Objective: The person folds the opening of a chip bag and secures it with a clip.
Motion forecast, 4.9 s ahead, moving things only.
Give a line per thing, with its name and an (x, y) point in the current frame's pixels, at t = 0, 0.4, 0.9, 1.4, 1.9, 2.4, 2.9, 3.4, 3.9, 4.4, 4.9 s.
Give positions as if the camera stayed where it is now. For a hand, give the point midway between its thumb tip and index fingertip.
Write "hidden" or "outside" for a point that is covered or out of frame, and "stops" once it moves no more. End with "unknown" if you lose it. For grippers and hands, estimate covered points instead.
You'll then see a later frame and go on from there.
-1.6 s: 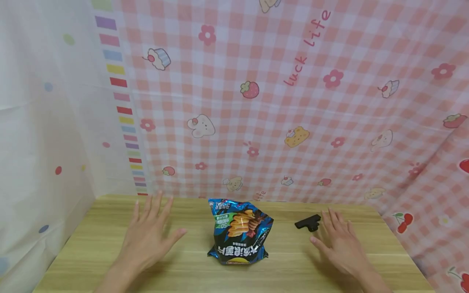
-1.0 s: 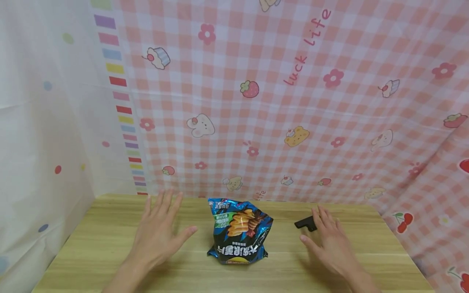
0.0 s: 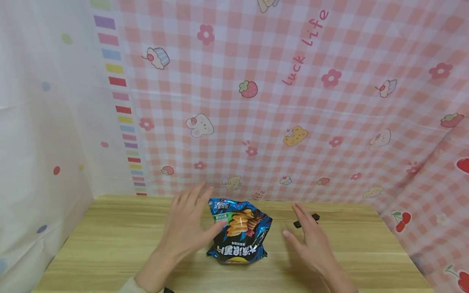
left hand: (220, 201) (233, 203) (244, 204) (246, 204) (245, 202) (243, 200) (238, 201) (242, 201) (248, 203) stops
right hand: (284, 213) (277, 213) (265, 216) (264, 217) (265, 216) (266, 217) (265, 219) (266, 221) (266, 222) (265, 218) (259, 221)

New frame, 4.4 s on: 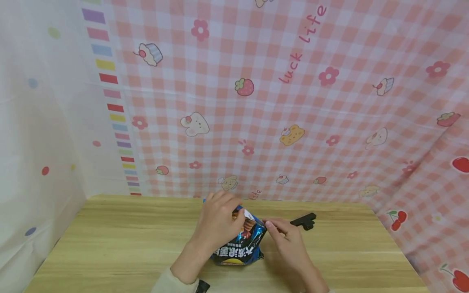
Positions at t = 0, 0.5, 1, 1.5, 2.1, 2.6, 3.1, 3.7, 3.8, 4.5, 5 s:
black bag clip: (304, 221) (304, 221) (304, 221) (304, 221) (304, 221) (304, 221) (304, 223) (306, 229) (306, 229) (314, 231) (315, 230)
right hand: (262, 217) (255, 221) (256, 223) (257, 224) (265, 221) (289, 218) (296, 222) (298, 230) (298, 231) (304, 223) (305, 227)

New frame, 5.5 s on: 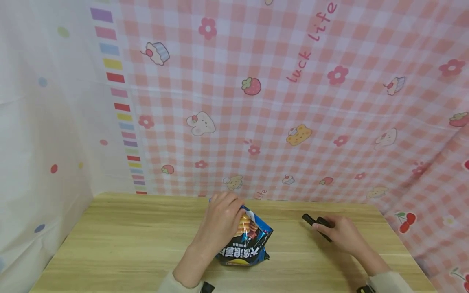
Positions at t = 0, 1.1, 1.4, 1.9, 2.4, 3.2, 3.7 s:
black bag clip: (318, 225) (294, 221) (286, 223) (276, 224) (268, 222) (259, 219) (258, 218)
right hand: (310, 223) (291, 219) (283, 220) (275, 219) (267, 217) (259, 214) (257, 213)

